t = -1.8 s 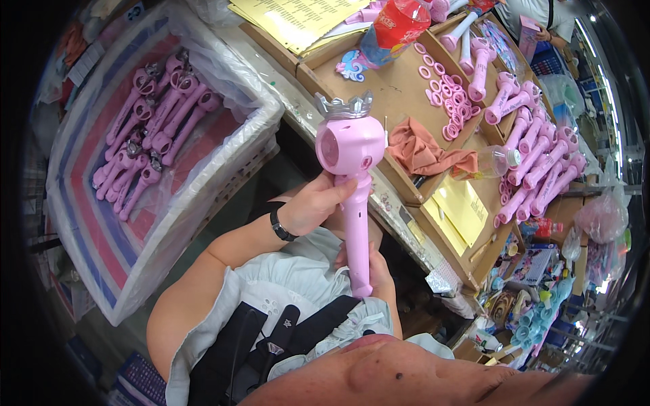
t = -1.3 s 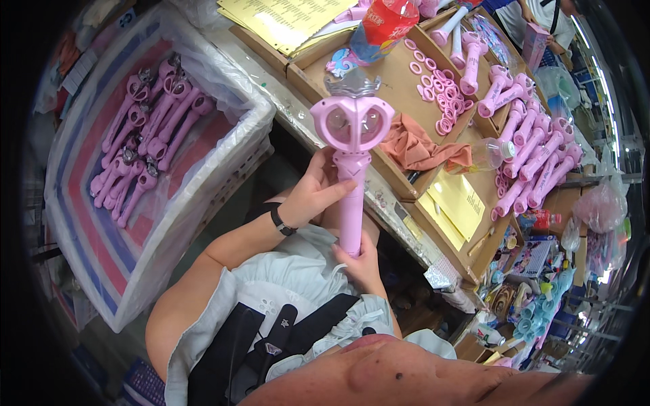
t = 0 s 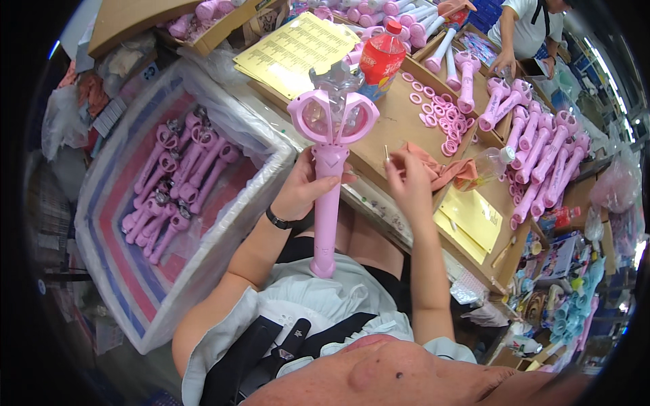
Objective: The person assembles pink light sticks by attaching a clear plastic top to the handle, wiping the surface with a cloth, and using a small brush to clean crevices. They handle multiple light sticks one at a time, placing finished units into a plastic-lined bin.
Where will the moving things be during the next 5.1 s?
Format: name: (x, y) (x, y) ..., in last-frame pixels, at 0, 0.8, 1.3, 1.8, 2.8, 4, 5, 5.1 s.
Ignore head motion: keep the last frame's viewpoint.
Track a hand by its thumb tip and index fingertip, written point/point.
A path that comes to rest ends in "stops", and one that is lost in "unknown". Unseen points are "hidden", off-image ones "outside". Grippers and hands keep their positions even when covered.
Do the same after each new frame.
pink light stick with silver crown: (329, 167) (330, 176) (321, 178) (319, 177) (330, 188) (330, 184) (326, 179) (326, 179)
small thin white-handled tool: (387, 154) (404, 153) (400, 166) (404, 160) (410, 150) stops
left hand: (335, 181)/(334, 147) (325, 170)/(331, 152) (281, 147)/(337, 143) (283, 145)/(333, 144) (341, 223)/(346, 181) (339, 210)/(347, 182) (333, 203)/(338, 163) (332, 203)/(338, 165)
right hand: (387, 168)/(394, 156) (406, 159)/(407, 161) (399, 167)/(401, 161) unknown

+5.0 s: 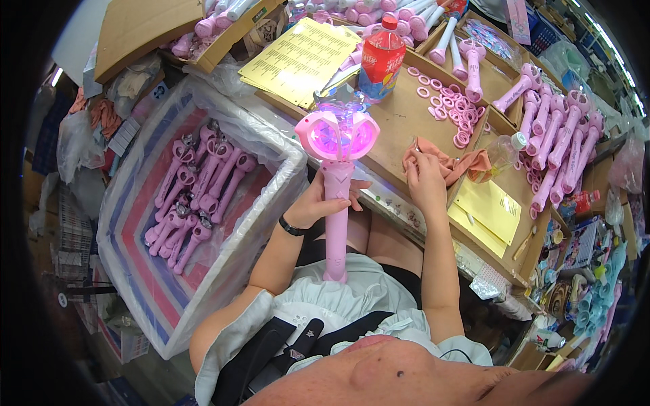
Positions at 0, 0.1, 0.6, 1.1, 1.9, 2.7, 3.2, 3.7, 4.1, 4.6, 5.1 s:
small thin white-handled tool: (417, 146) (418, 147) (417, 147) (417, 147) (392, 129) stops
left hand: (345, 204)/(348, 164) (344, 204)/(348, 166) (341, 204)/(348, 170) (342, 222)/(352, 184) (347, 201)/(348, 166) (352, 204)/(355, 169) (341, 194)/(345, 166) (331, 192)/(343, 164) (331, 187)/(340, 165) (339, 189)/(335, 170) (344, 193)/(340, 166)
right hand: (411, 164)/(414, 154) (411, 164)/(414, 153) (411, 164)/(414, 153) (412, 164)/(414, 153) (375, 197)/(379, 179) (379, 140)/(373, 124) (374, 154)/(374, 139) (352, 195)/(348, 182) (348, 207)/(341, 200) (343, 217)/(337, 211) (360, 165)/(354, 141)

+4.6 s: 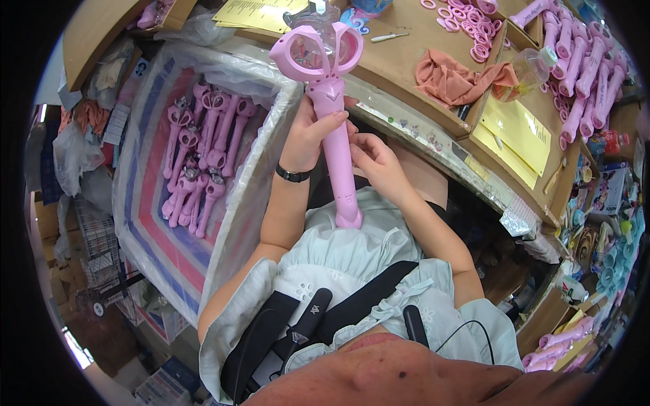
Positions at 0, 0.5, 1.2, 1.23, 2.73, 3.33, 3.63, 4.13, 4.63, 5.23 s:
pink light stick with silver crown: (328, 107) (337, 106) (333, 107) (332, 106) (346, 112) stops
left hand: (341, 114)/(336, 93) (348, 118)/(340, 88) (345, 119)/(340, 92) (345, 120)/(340, 92) (327, 90)/(360, 95) (328, 91)/(361, 98) (325, 91)/(361, 100) (322, 93)/(359, 103) (322, 97)/(356, 102) (327, 93)/(362, 104)
right hand: (352, 146)/(345, 140) (361, 82)/(348, 54) (352, 83)/(336, 54) (352, 82)/(338, 55) (383, 99)/(384, 87) (381, 98)/(383, 83) (379, 99)/(384, 85) (377, 100)/(382, 87) stops

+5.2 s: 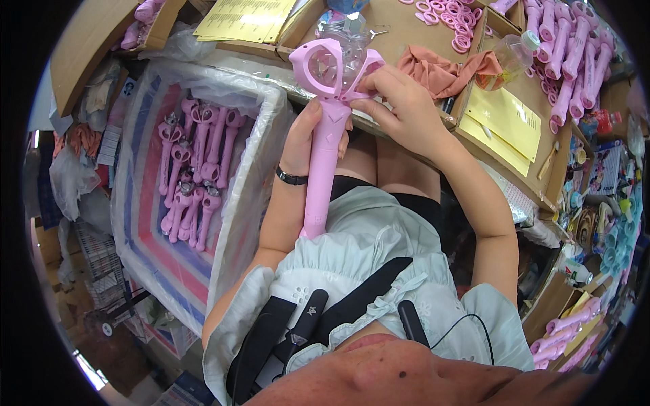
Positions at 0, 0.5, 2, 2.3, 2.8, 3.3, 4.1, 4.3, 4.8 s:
pink light stick with silver crown: (332, 120) (332, 120) (330, 123) (331, 123) (320, 125) (323, 132) (321, 126) (330, 120) (333, 122)
left hand: (308, 100)/(345, 107) (309, 98)/(342, 108) (305, 101)/(341, 109) (311, 100)/(341, 106) (289, 138)/(324, 106) (285, 146)/(310, 102) (288, 123)/(331, 97) (302, 103)/(345, 104) (308, 102)/(344, 106)
right hand: (357, 106)/(365, 91) (357, 104)/(366, 89) (353, 104)/(360, 94) (360, 102)/(362, 94) (365, 142)/(362, 125) (367, 166)/(366, 150) (355, 145)/(355, 122) (364, 107)/(372, 88) (370, 103)/(375, 79)

